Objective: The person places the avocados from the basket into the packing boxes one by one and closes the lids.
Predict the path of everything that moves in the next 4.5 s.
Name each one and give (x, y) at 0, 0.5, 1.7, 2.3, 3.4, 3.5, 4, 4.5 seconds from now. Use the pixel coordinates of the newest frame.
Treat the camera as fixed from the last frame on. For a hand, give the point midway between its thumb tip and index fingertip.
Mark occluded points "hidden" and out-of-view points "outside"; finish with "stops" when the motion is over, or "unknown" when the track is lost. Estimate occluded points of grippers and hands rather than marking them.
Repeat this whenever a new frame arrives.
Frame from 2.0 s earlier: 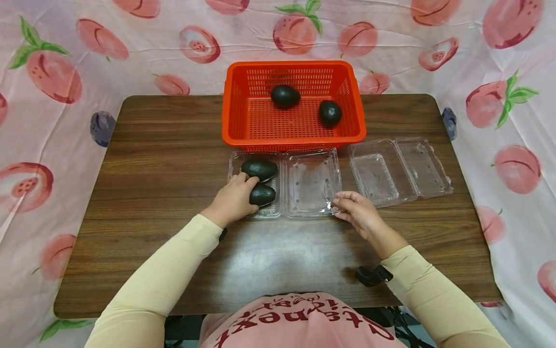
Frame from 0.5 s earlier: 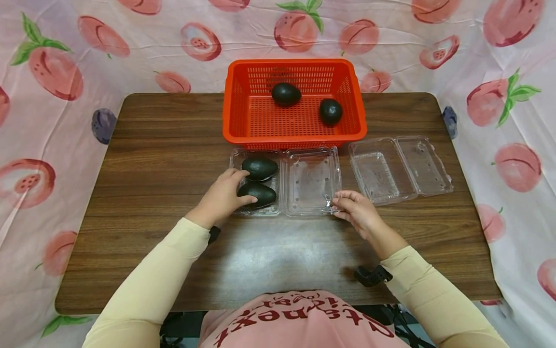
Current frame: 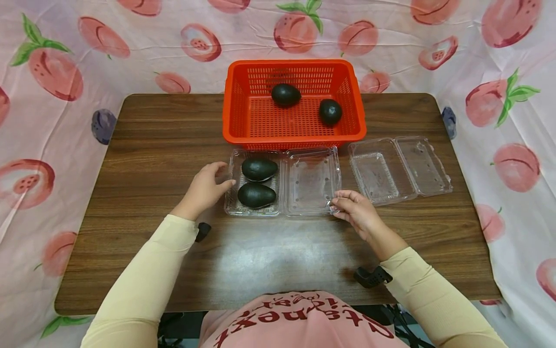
clear plastic clamshell box: (283, 182) (283, 182) (285, 184) (282, 184) (277, 188) stops
dark green avocado: (256, 195) (256, 195) (261, 200) (267, 202) (275, 204) (275, 204) (278, 204) (283, 201)
dark green avocado: (260, 168) (260, 168) (263, 172) (266, 174) (270, 177) stops
left hand: (220, 173) (220, 176) (226, 179) (230, 184) (236, 191) (236, 191) (237, 197) (243, 200)
right hand: (324, 198) (325, 199) (327, 197) (321, 187) (294, 183) (293, 184) (285, 186) (280, 189)

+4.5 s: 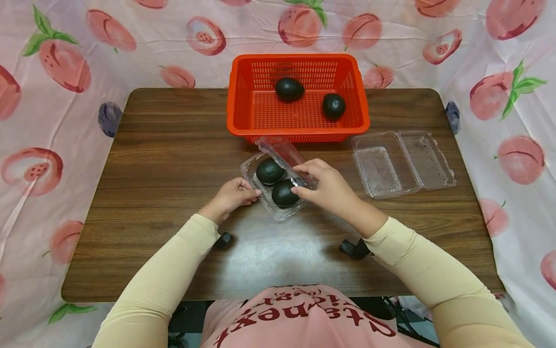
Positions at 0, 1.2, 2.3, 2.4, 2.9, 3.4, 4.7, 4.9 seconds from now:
clear plastic clamshell box: (280, 178) (290, 174) (295, 171) stops
dark green avocado: (286, 193) (303, 182) (306, 174) stops
dark green avocado: (270, 171) (278, 167) (281, 168) stops
left hand: (247, 192) (241, 174) (250, 179) (250, 179) (250, 180) (251, 182) stops
right hand: (284, 180) (287, 193) (296, 194) (296, 194) (306, 195) (315, 189) (313, 194) (313, 193)

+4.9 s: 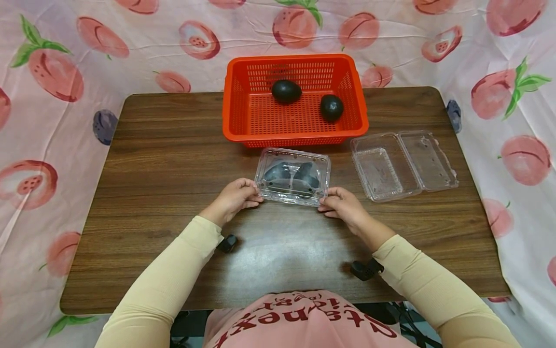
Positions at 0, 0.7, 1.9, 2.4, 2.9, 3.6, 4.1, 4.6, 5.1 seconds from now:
clear plastic clamshell box: (293, 176) (292, 176) (291, 175) (291, 175) (291, 175) (290, 175) (287, 175) (281, 175) (274, 175)
dark green avocado: (306, 178) (304, 176) (305, 175) (304, 175) (304, 174) (303, 174) (300, 174) (295, 173) (288, 173)
dark green avocado: (278, 175) (277, 175) (276, 175) (276, 175) (275, 174) (276, 174) (272, 174) (267, 175) (259, 175)
left hand: (248, 190) (248, 190) (249, 191) (249, 191) (248, 191) (248, 190) (245, 189) (239, 189) (233, 190)
right hand: (312, 197) (311, 194) (314, 192) (314, 191) (313, 190) (312, 190) (310, 189) (304, 189) (296, 189)

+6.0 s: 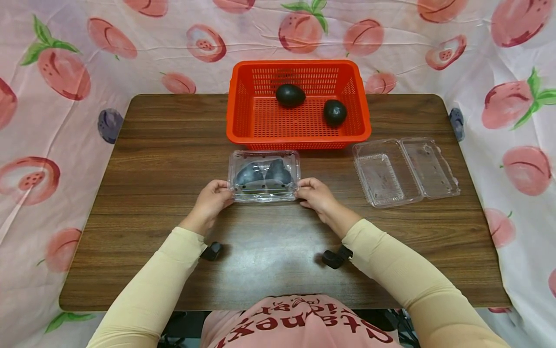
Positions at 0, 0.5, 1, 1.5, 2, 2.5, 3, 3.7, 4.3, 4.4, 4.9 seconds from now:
clear plastic clamshell box: (264, 176) (258, 175) (251, 174) (244, 175) (239, 174) (236, 174) (229, 174) (224, 172) stops
dark green avocado: (278, 174) (272, 173) (265, 173) (258, 173) (253, 172) (250, 173) (243, 171) (239, 171) stops
dark green avocado: (249, 176) (243, 175) (236, 174) (230, 175) (225, 175) (222, 174) (215, 174) (210, 173) stops
left hand: (224, 191) (218, 189) (210, 188) (204, 189) (199, 188) (196, 188) (189, 188) (184, 186) stops
right hand: (286, 189) (280, 188) (273, 188) (266, 188) (260, 188) (257, 188) (251, 187) stops

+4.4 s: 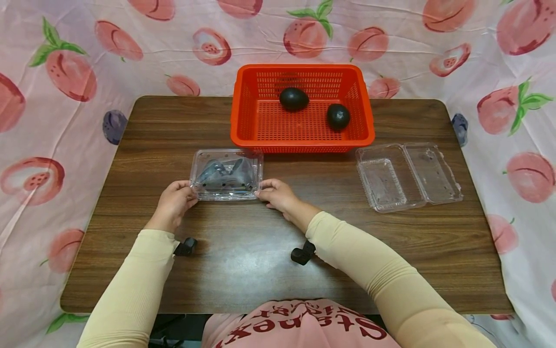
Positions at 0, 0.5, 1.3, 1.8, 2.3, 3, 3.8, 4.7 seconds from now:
left hand: (186, 188) (188, 187) (174, 174) (193, 170) (242, 170) (292, 176) (318, 177) (333, 180)
right hand: (248, 190) (250, 190) (270, 184) (294, 179) (324, 171) (369, 159) (415, 157) (435, 165)

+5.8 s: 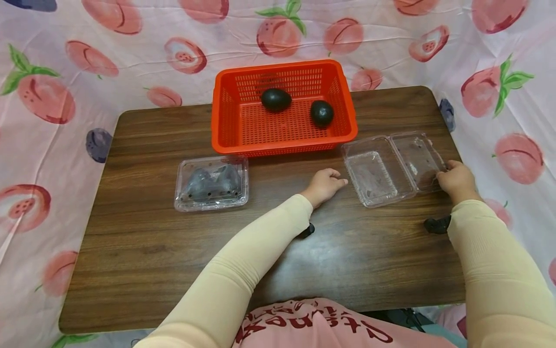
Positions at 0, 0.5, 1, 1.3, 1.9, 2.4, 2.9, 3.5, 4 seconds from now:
clear plastic clamshell box: (395, 169) (394, 169) (395, 169) (396, 172) (389, 180) (378, 182) (370, 184) (355, 185) (347, 186)
left hand: (333, 179) (340, 178) (344, 183) (344, 185) (335, 191) (322, 193) (311, 194) (298, 195) (288, 195)
right hand: (434, 167) (433, 170) (433, 171) (435, 173) (428, 178) (417, 181) (410, 183) (399, 185) (390, 187)

